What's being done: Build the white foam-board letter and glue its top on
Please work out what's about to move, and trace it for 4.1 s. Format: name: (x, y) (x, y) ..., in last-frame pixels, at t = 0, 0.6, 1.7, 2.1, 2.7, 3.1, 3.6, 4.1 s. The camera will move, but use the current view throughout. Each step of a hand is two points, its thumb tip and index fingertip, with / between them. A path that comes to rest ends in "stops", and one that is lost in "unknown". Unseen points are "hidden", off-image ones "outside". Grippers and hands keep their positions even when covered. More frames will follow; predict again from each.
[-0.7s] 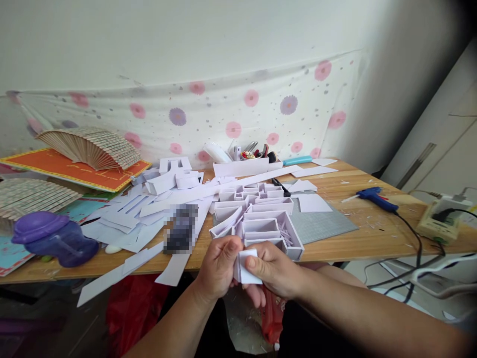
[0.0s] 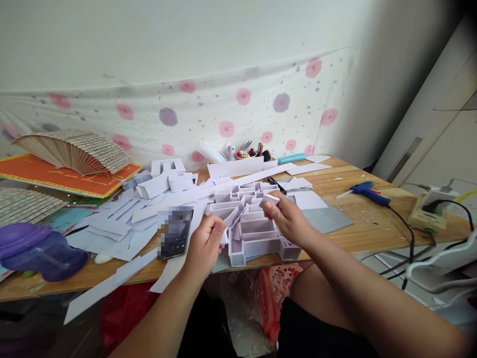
square white foam-board sheet: (309, 200) (309, 200) (305, 198) (302, 189) (296, 191) (259, 204) (245, 226) (278, 196)
left hand: (226, 222)/(224, 234) (220, 219)/(225, 217) (217, 223)/(219, 226) (215, 223)/(218, 227) (212, 227)/(212, 231) (224, 221)/(227, 217) (234, 223)/(233, 242) (241, 232)/(242, 240)
right hand: (264, 205)/(264, 211) (244, 237)/(231, 247) (307, 203)/(310, 193) (297, 197)/(297, 180) (289, 200)/(290, 181) (263, 225)/(253, 198) (245, 248)/(232, 209) (272, 208)/(269, 180)

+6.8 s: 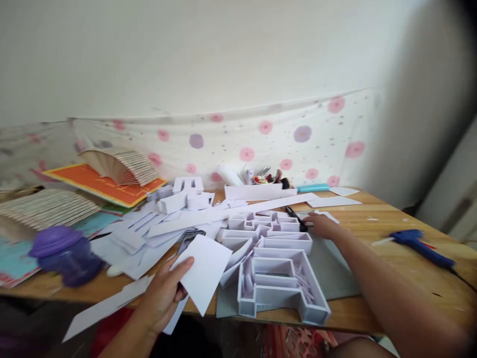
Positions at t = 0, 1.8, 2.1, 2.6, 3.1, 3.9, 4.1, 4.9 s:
angular white foam-board offcut: (325, 216) (272, 226) (227, 273) (225, 342) outside (236, 324) (236, 322) (238, 325)
right hand: (314, 226)/(303, 223) (310, 214)/(309, 208) (276, 249)/(273, 242) (237, 337)/(255, 332) outside (250, 334)/(258, 329) (250, 323)/(260, 331) (250, 302)/(266, 327)

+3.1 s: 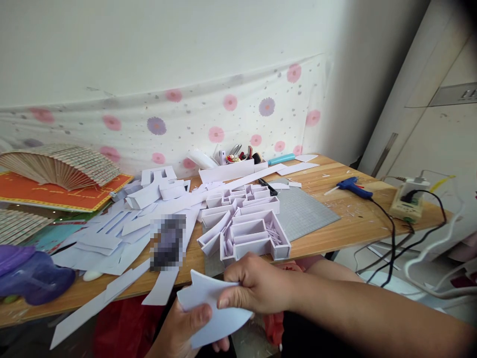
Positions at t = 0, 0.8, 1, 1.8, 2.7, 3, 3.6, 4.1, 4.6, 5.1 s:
angular white foam-board offcut: (212, 310) (213, 275) (214, 274) (215, 275) (210, 281) (212, 328) (211, 339) (212, 333) (217, 324) (199, 293)
left hand: (214, 304)/(223, 305) (215, 264)/(213, 260) (215, 263)/(215, 260) (211, 259)/(215, 260) (213, 285)/(223, 268) (215, 314)/(208, 324) (203, 314)/(209, 326) (219, 294)/(206, 312) (214, 270)/(213, 298) (203, 250)/(206, 270)
right hand: (215, 313)/(238, 303) (222, 276)/(233, 274) (222, 269)/(235, 275) (219, 254)/(238, 269) (221, 278)/(224, 276) (219, 307)/(229, 303) (211, 299)/(225, 320) (208, 299)/(233, 303) (203, 299)/(231, 299) (225, 245)/(238, 254)

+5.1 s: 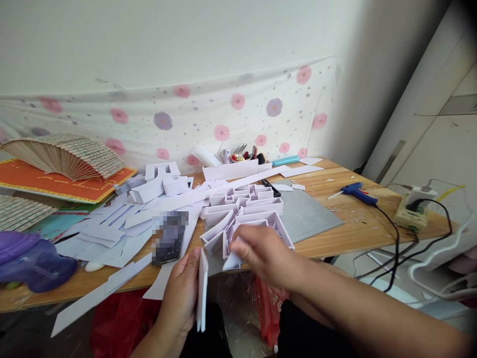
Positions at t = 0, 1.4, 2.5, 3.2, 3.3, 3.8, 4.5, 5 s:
angular white foam-board offcut: (203, 289) (204, 275) (225, 259) (235, 231) (235, 221) (235, 212) (225, 213) (220, 213)
black craft knife: (272, 189) (272, 189) (272, 189) (272, 189) (272, 189) (283, 184) (273, 224) (255, 239)
long white foam-board strip: (211, 194) (211, 194) (211, 194) (210, 189) (217, 188) (225, 188) stops
left hand: (208, 246)/(210, 266) (200, 247)/(202, 251) (223, 234)/(223, 240) (238, 232)/(237, 245) (237, 222)/(237, 232) (237, 213)/(236, 215) (227, 214)/(226, 210) (219, 215)/(222, 218)
right hand: (232, 242)/(244, 252) (257, 202)/(253, 205) (220, 237)/(234, 248) (265, 173)/(263, 180) (272, 175)/(272, 180) (288, 193)/(288, 192) (271, 235)/(258, 212) (258, 236)/(242, 221)

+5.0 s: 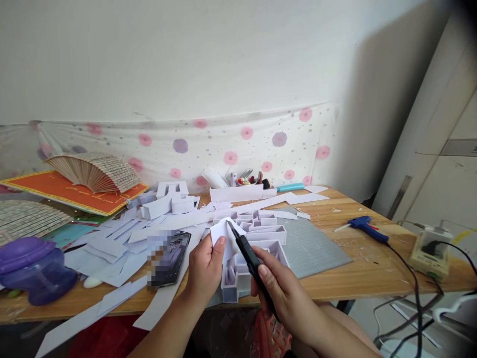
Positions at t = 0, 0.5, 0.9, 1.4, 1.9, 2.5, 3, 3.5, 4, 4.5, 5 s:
angular white foam-board offcut: (224, 237) (224, 227) (195, 218) (224, 249) (229, 263) (226, 266) (191, 256) (183, 250) (214, 260) (236, 256) (225, 241)
black craft knife: (254, 266) (254, 270) (264, 272) (305, 234) (313, 244) stops
left hand: (222, 239)/(225, 242) (218, 226)/(220, 232) (187, 217)/(192, 213) (219, 241)/(223, 237) (222, 246)/(228, 246) (222, 249)/(224, 255) (193, 244)/(192, 249) (189, 245)/(188, 241) (216, 257)/(218, 260) (228, 257)/(229, 264) (218, 237)/(216, 244)
right hand: (258, 265)/(244, 248) (256, 269)/(245, 248) (265, 265)/(254, 249) (311, 235)/(312, 225) (233, 240)/(235, 256) (231, 244)/(232, 258) (263, 205)/(261, 206) (232, 226)/(229, 227) (228, 230)/(229, 236) (238, 239)/(245, 246) (236, 240)/(239, 243)

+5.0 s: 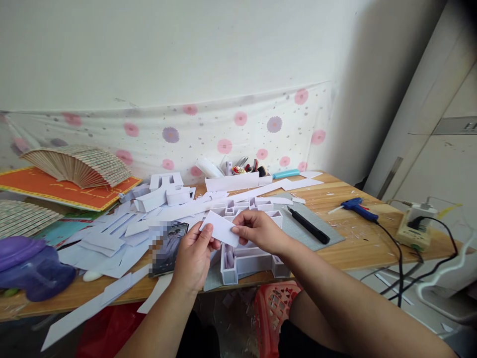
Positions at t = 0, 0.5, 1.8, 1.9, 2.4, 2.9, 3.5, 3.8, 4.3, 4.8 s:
angular white foam-board offcut: (221, 229) (211, 226) (218, 234) (217, 234) (193, 213) (182, 253) (223, 270) (216, 280) (212, 273) (216, 263)
black craft knife: (309, 227) (296, 213) (254, 273) (255, 273) (261, 281) (307, 226) (321, 232) stops
left hand: (214, 225)/(212, 232) (199, 222)/(199, 234) (209, 229)/(203, 249) (207, 228)/(206, 247) (163, 211)/(173, 225) (175, 248)/(178, 258) (212, 254)/(221, 262) (201, 268)/(210, 262) (196, 265)/(208, 267) (206, 245)/(215, 250)
right hand: (232, 227)/(235, 229) (291, 222)/(293, 212) (234, 250)/(229, 265) (234, 250)/(229, 265) (237, 255)/(235, 268) (314, 231)/(305, 226) (221, 265)/(225, 276) (212, 267)/(214, 283) (207, 268)/(198, 266) (221, 243)/(223, 262)

